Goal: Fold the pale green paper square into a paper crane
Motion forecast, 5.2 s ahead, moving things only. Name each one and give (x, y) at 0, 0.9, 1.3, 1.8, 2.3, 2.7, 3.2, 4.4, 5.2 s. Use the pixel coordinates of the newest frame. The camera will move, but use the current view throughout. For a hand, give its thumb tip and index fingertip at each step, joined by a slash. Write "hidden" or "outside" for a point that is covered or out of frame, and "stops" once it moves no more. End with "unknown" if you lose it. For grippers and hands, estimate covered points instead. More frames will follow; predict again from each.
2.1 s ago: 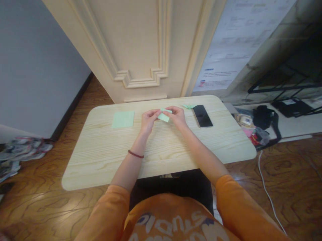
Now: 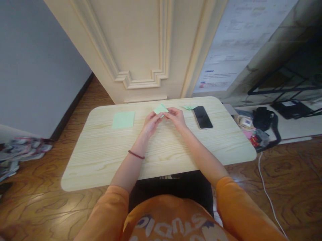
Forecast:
pale green folded paper square: (161, 110) (160, 116) (160, 116) (160, 116) (159, 116) (159, 116) stops
left hand: (164, 114)/(161, 111) (162, 113)/(160, 113) (162, 113)/(159, 112) (162, 113)/(159, 113) (161, 111)/(156, 115) (160, 110)/(155, 114) (158, 110)/(154, 114) (154, 107)/(152, 113) (156, 113)/(151, 110)
right hand: (162, 113)/(164, 112) (162, 113)/(164, 115) (162, 112)/(164, 115) (163, 112)/(164, 116) (161, 115)/(165, 117) (159, 118)/(165, 121) stops

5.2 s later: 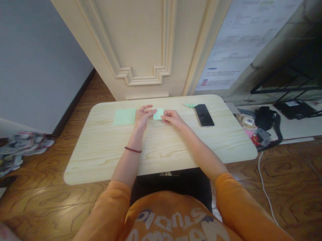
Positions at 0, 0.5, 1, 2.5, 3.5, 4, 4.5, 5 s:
pale green folded paper square: (158, 114) (160, 111) (162, 112) (163, 109) (164, 115) (166, 116) stops
left hand: (157, 110)/(152, 107) (161, 111)/(157, 109) (164, 115)/(158, 111) (163, 111)/(160, 108) (164, 113)/(162, 113) (164, 113)/(165, 113) (164, 113)/(163, 113) (165, 115)/(166, 115)
right hand: (159, 117)/(165, 118) (161, 115)/(166, 118) (163, 112)/(166, 116) (166, 109)/(166, 107) (164, 114)/(165, 109) (165, 112)/(169, 108) (166, 114)/(169, 110) (168, 115)/(169, 110)

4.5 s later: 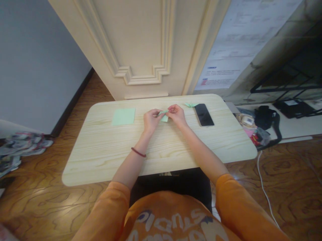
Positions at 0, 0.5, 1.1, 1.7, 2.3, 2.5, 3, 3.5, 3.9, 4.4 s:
right hand: (166, 113)/(169, 109) (167, 115)/(168, 110) (167, 112)/(170, 107) (167, 113)/(171, 110) (168, 113)/(170, 108) (168, 113)/(169, 108) (165, 113)/(164, 112) (163, 113)/(162, 113) (162, 111)/(162, 113) (162, 113)/(166, 113)

